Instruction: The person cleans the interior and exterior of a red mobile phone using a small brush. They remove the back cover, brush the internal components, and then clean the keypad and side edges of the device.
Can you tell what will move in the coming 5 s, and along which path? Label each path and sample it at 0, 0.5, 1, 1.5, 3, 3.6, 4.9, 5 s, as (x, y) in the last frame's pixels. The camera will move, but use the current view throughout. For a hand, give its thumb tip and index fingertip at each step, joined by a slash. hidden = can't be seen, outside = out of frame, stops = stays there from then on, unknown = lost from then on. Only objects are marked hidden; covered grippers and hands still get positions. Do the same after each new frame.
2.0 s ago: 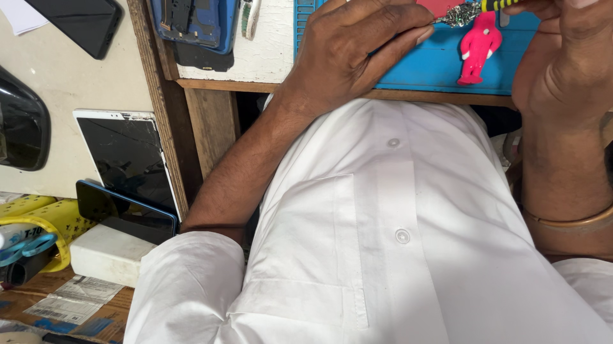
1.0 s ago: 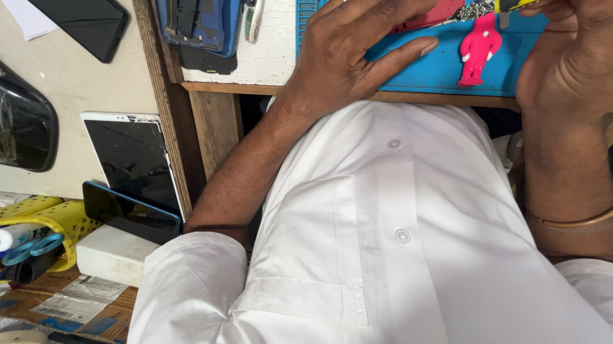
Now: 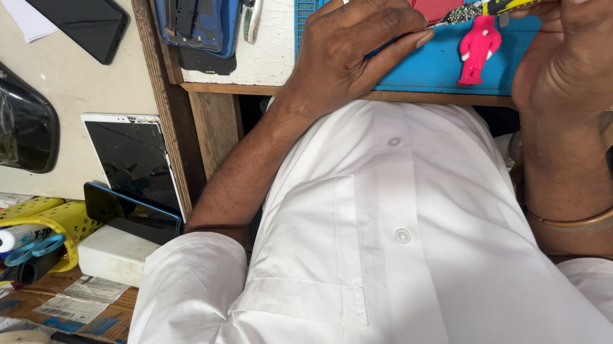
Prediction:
red mobile phone with open battery compartment: (430, 9) (430, 9) (430, 9) (410, 6) outside outside outside outside
yellow and black screwdriver: (515, 4) (523, 4) (512, 2) hidden outside outside outside outside
left hand: (426, 43)/(421, 26) (426, 39)/(421, 22) (432, 44)/(423, 17) (404, 48)/outside outside outside outside outside
right hand: (549, 6)/outside (527, 20)/(546, 15) (538, 26)/(538, 13) outside outside outside outside outside

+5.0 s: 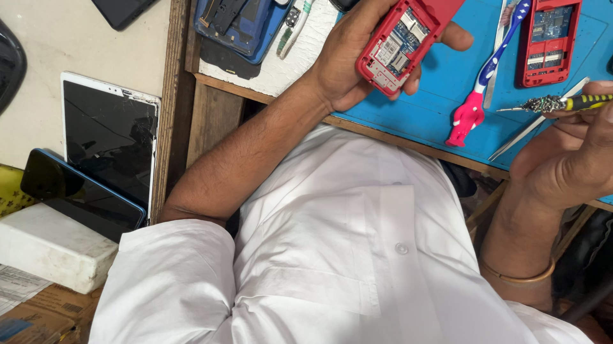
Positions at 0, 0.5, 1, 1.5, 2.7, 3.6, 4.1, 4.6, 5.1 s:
red mobile phone with open battery compartment: (412, 32) (435, 33) (415, 26) (415, 15) (427, 19) (417, 24) (366, 53) (317, 96) (249, 100)
yellow and black screwdriver: (586, 101) (589, 100) (588, 101) (591, 102) (594, 102) (590, 104) (554, 118) (516, 139) (476, 117)
left hand: outside/(448, 20) (410, 5)/(440, 25) outside/(434, 3) (425, 28)/outside (433, 43)/(433, 1) outside/(446, 20) (335, 13)/(394, 39) (288, 74)/(352, 59) (209, 95)/(282, 56)
right hand: outside/(578, 103) (610, 110)/(577, 105) (612, 106)/(579, 108) (612, 101)/(577, 105) outside/(589, 107) (587, 108)/outside (568, 117)/outside (506, 146)/outside (469, 132)/(571, 49)

